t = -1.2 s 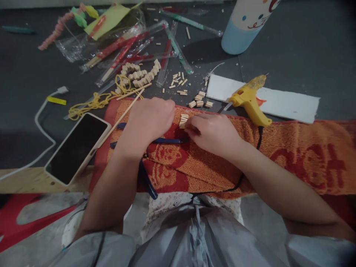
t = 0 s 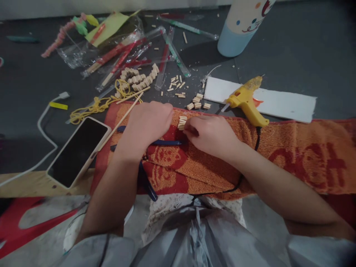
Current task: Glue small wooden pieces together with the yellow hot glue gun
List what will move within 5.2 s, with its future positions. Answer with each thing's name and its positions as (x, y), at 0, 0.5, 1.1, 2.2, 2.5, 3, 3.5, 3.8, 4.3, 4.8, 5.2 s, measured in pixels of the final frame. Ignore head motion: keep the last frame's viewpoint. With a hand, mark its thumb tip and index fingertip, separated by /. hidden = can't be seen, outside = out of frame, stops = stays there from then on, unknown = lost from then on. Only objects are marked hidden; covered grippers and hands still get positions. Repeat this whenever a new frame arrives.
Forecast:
left hand: (169, 113)/(166, 116) (169, 113)/(167, 116) (170, 114)/(166, 118) (172, 127)/(164, 132) (172, 127)/(165, 131) (174, 128)/(164, 132) (175, 128)/(168, 129) (180, 124)/(179, 126) (171, 100)/(162, 100) (172, 105)/(165, 111) (173, 104)/(166, 110)
right hand: (190, 129)/(189, 131) (188, 129)/(189, 131) (191, 132)/(192, 139) (191, 128)/(192, 133) (188, 130)/(190, 131) (188, 129)/(189, 131) (192, 128)/(191, 129) (189, 123)/(188, 123) (192, 122)/(190, 123) (241, 108)/(259, 98) (246, 108)/(252, 107)

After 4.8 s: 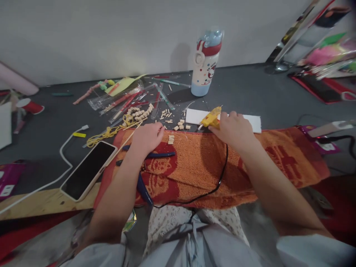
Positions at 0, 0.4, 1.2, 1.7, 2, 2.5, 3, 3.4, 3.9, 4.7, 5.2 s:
yellow hot glue gun: (213, 119) (214, 118) (249, 108) (226, 103) (212, 108) (204, 114) (199, 117) stops
left hand: (164, 128)/(159, 133) (164, 128)/(160, 132) (165, 129)/(160, 134) (167, 133)/(166, 133) (165, 137)/(168, 136) (163, 140)/(166, 141) (160, 142)/(163, 145) stops
right hand: (211, 127)/(222, 120) (216, 127)/(221, 126) (245, 115)/(239, 115) (217, 120)/(217, 116) (204, 121)/(203, 117) (198, 126)/(197, 123) (195, 130)/(194, 127) stops

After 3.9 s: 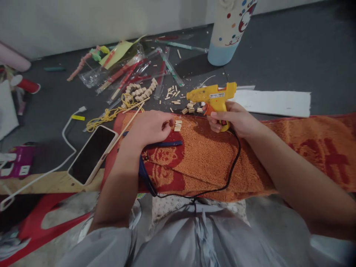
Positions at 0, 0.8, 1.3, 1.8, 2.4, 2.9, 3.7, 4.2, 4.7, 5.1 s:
yellow hot glue gun: (215, 97) (215, 98) (214, 97) (214, 98) (214, 97) (214, 97) (213, 97) (212, 99) (219, 99) (227, 105)
small wooden stick piece: (179, 122) (179, 122) (179, 122) (179, 122) (179, 122) (179, 122) (178, 121) (177, 117) (165, 99) (172, 101)
left hand: (166, 126)/(171, 128) (167, 126)/(171, 128) (166, 128)/(170, 130) (166, 127)/(171, 129) (167, 128)/(171, 131) (167, 128)/(171, 130) (174, 121)/(176, 120) (174, 118)/(173, 120) (170, 101)/(164, 106) (175, 103)/(171, 109)
right hand: (208, 116)/(206, 111) (207, 116)/(205, 113) (207, 116)/(205, 113) (207, 115)/(205, 112) (207, 115)/(204, 112) (206, 115)/(205, 112) (206, 116)/(205, 113) (206, 116)/(204, 114) (208, 115)/(205, 116) (211, 123)/(211, 124)

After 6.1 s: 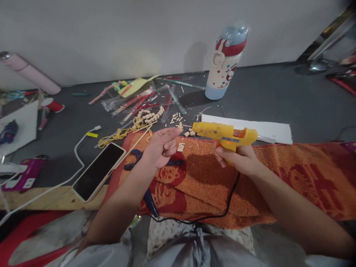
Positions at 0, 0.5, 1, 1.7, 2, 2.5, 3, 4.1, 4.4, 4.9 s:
yellow hot glue gun: (225, 134) (226, 134) (227, 135) (225, 136) (224, 137) (224, 136) (224, 136) (231, 133) (223, 134) (217, 133)
left hand: (183, 132)/(176, 136) (187, 133)/(180, 136) (185, 131)/(180, 135) (185, 129)/(179, 135) (185, 129)/(178, 134) (184, 130)/(178, 135) (185, 131)/(179, 134) (184, 131)/(180, 134) (178, 128)/(175, 132) (177, 126)/(175, 129)
right hand: (216, 149)/(217, 155) (216, 149)/(214, 150) (216, 149)/(214, 151) (216, 150)/(216, 154) (216, 151)/(222, 161) (215, 152)/(221, 161) (216, 151)/(218, 159) (220, 148)/(217, 149) (219, 147)/(219, 138) (222, 141)/(229, 131)

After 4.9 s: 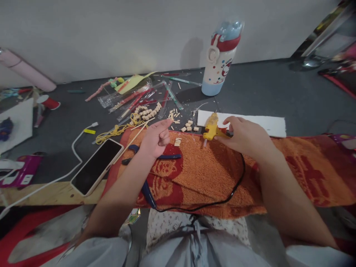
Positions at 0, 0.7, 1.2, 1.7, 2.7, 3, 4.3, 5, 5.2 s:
small wooden stick piece: (172, 119) (171, 120) (171, 119) (177, 121) (181, 126) (182, 126) (182, 125) (184, 127) (184, 127)
small wooden stick piece: (179, 139) (177, 140) (178, 132) (184, 124) (184, 123) (185, 123) (183, 125) (186, 126) (186, 126)
left hand: (173, 120)/(171, 123) (173, 120)/(171, 124) (173, 118)/(171, 122) (176, 123)/(173, 123) (180, 127)/(179, 125) (180, 126)/(180, 126) (185, 127)/(178, 131) (185, 129)/(183, 129) (183, 130)/(183, 128)
right hand: (217, 136)/(224, 125) (184, 137)/(183, 140) (181, 131)/(183, 133) (185, 127)/(186, 127) (184, 127)/(183, 126) (184, 128)/(182, 126) (188, 126)/(184, 124) (188, 128)/(188, 130) (188, 128)/(188, 131)

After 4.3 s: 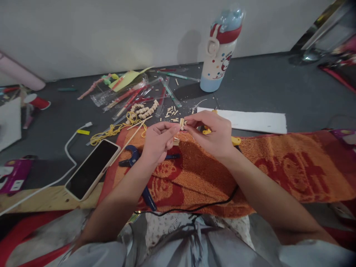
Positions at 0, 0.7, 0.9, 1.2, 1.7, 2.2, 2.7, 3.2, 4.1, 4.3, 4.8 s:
small wooden stick piece: (181, 124) (184, 126) (184, 126) (184, 127) (186, 128) (188, 132) (189, 133) (188, 131) stops
small wooden stick piece: (183, 124) (186, 126) (186, 126) (186, 127) (187, 128) (190, 133) stops
left hand: (185, 126)/(177, 130) (184, 129)/(183, 129) (182, 129)/(183, 128) (184, 130)/(183, 129) (186, 130)/(181, 131) (188, 133)/(186, 132) (189, 134)/(185, 133) (190, 134)/(184, 133) stops
right hand: (188, 125)/(183, 123) (187, 127)/(187, 129) (187, 127)/(188, 130) (188, 127)/(188, 132) (186, 134)/(184, 128) (187, 137)/(187, 133) stops

